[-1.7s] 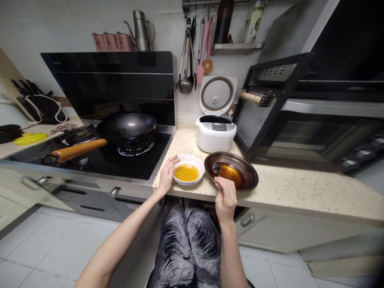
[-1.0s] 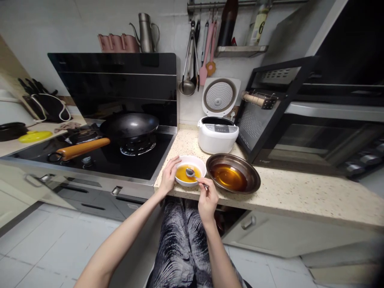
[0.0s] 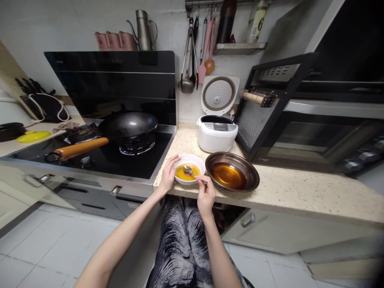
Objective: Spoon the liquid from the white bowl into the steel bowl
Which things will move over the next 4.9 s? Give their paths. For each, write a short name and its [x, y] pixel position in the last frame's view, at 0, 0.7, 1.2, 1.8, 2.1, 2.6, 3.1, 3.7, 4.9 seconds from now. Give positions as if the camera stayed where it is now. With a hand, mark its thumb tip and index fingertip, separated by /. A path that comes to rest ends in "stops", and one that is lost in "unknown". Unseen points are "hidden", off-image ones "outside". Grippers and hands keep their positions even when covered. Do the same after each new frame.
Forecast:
small metal spoon: [194, 174] [195, 174] [197, 173] [211, 171] [219, 172] [220, 174] [222, 173] [197, 174] [198, 174]
right hand: [200, 180]/[196, 180] [202, 180]/[197, 179] [206, 180]/[202, 180] [221, 180]/[217, 178] [228, 180]/[224, 177] [221, 183]/[216, 179] [223, 187]/[215, 180] [201, 181]/[197, 180] [206, 180]/[202, 180]

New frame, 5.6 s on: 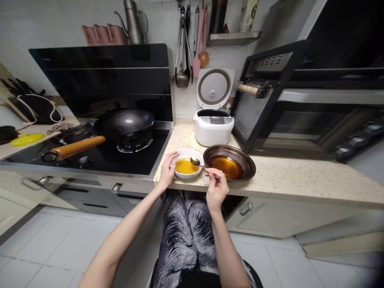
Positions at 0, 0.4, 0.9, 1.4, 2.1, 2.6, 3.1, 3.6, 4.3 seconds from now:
small metal spoon: [202, 166] [209, 165] [216, 164] [218, 165] [216, 165] [195, 168] [193, 169] [193, 169] [202, 166]
right hand: [211, 173]/[207, 172] [221, 172]/[217, 171] [228, 172]/[225, 171] [224, 173]/[220, 171] [220, 176]/[214, 171] [203, 174]/[199, 174] [199, 172]/[195, 171] [202, 173]/[198, 172] [213, 173]/[209, 172]

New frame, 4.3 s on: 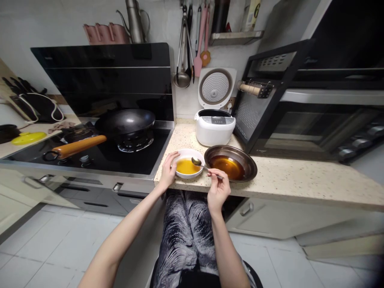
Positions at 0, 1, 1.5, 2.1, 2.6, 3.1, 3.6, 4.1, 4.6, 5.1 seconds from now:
small metal spoon: [203, 166] [219, 165] [218, 166] [198, 168] [195, 168] [195, 168] [201, 166] [219, 163] stops
right hand: [214, 173]/[211, 172] [220, 175]/[215, 171] [220, 178]/[211, 171] [204, 175]/[200, 174] [203, 173]/[199, 173] [205, 175]/[202, 174] [212, 174]/[209, 175] [231, 172]/[229, 170] [224, 177]/[217, 171] [227, 177]/[224, 172]

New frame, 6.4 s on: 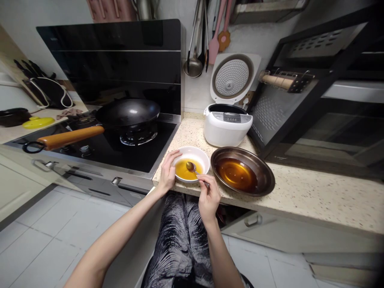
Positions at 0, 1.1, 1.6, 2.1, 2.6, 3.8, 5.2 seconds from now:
small metal spoon: [196, 174] [199, 174] [200, 174] [204, 173] [210, 173] [227, 172] [197, 176]
right hand: [203, 181]/[197, 180] [209, 182]/[204, 181] [210, 183]/[205, 182] [217, 184]/[213, 183] [223, 182]/[219, 180] [230, 186]/[224, 182] [202, 185]/[198, 184]

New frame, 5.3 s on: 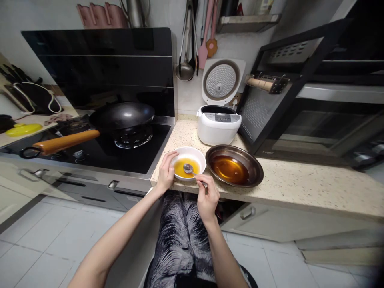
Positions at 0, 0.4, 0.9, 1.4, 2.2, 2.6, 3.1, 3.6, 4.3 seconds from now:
small metal spoon: [194, 174] [193, 175] [191, 174] [196, 172] [219, 167] [221, 169] [220, 170] [200, 171] [196, 171]
right hand: [200, 181]/[195, 180] [201, 180]/[196, 180] [200, 180]/[196, 180] [207, 179]/[203, 178] [230, 177]/[227, 176] [223, 179]/[218, 175] [222, 182]/[213, 175] [206, 182]/[202, 181] [203, 175]/[199, 174]

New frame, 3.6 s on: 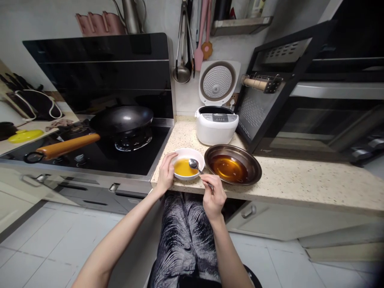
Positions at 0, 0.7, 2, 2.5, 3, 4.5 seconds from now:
small metal spoon: [199, 170] [195, 171] [200, 169] [216, 166] [218, 169] [194, 170]
right hand: [205, 182]/[201, 180] [202, 175]/[198, 174] [211, 176]/[207, 175] [228, 176]/[226, 175] [222, 178]/[217, 174] [201, 174]/[197, 173]

